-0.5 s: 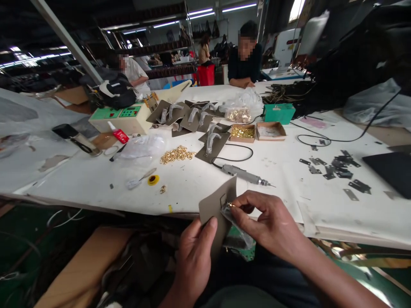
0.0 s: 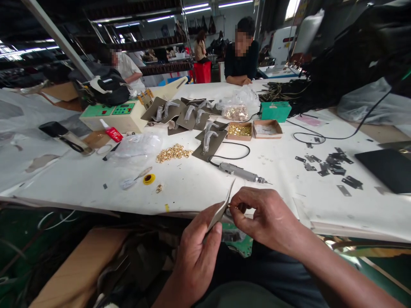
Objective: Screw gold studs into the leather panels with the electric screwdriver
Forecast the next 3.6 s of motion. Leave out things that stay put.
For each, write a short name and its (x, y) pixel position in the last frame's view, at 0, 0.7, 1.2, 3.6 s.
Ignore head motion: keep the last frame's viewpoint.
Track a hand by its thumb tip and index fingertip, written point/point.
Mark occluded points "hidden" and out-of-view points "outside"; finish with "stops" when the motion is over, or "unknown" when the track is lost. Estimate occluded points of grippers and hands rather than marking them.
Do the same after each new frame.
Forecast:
olive leather panel with wrapped handle: (222, 212) (220, 214) (219, 217) (235, 203)
left hand: (218, 227)/(223, 205) (220, 228)/(223, 209) (224, 234)/(220, 205) (228, 203)/(234, 195)
right hand: (241, 212)/(235, 217) (233, 206)/(231, 212) (225, 231)/(221, 207) (240, 202)/(238, 198)

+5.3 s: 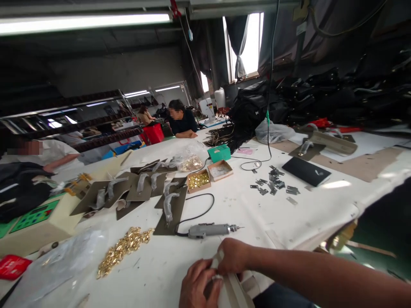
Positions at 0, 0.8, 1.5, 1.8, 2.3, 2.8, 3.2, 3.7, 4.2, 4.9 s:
olive leather panel with wrapped handle: (230, 291) (232, 307) (229, 307) outside outside outside outside outside outside outside
right hand: (221, 275)/(222, 276) (261, 215)/(259, 214) (238, 201)/(238, 200) (236, 199)/(237, 200) (234, 204)/(237, 206) (218, 274)/(222, 279) (219, 274)/(223, 278) (218, 275)/(222, 277) stops

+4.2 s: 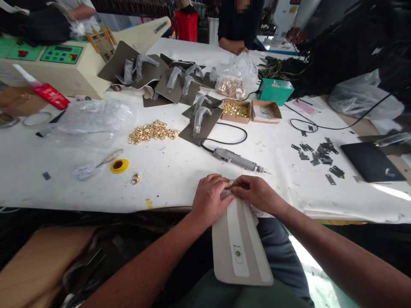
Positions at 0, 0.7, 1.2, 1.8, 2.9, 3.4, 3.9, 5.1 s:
olive leather panel with wrapped handle: (240, 237) (241, 236) (239, 235) (240, 239) (239, 239) (233, 233) hidden (291, 203)
grey electric screwdriver: (238, 159) (238, 159) (236, 159) (261, 158) (252, 167) (244, 171) (252, 165) hidden
right hand: (235, 190)/(234, 191) (232, 189)/(235, 192) (236, 166)/(237, 157) (239, 162)/(245, 170) (230, 175)/(237, 181) (224, 181)/(233, 184) (227, 183)/(230, 167) (316, 188)/(289, 182)

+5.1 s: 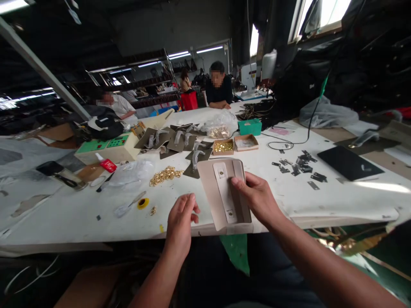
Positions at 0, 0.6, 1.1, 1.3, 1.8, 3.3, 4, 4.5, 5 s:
olive leather panel with wrapped handle: (226, 194) (198, 206) (188, 199) (187, 199) (195, 203) (201, 220) (218, 224) (270, 205) hidden
left hand: (194, 196)/(199, 200) (191, 206)/(200, 205) (191, 207)/(198, 206) (190, 206)/(198, 206) (195, 206)/(200, 217) (189, 207)/(195, 196) (199, 198)/(205, 195) unknown
right hand: (232, 183)/(227, 184) (219, 212)/(212, 208) (202, 212)/(201, 212) (203, 214)/(198, 211) (210, 225)/(200, 220) (199, 202)/(193, 205) (227, 189)/(227, 176) (285, 203)/(287, 216) (264, 176)/(265, 185)

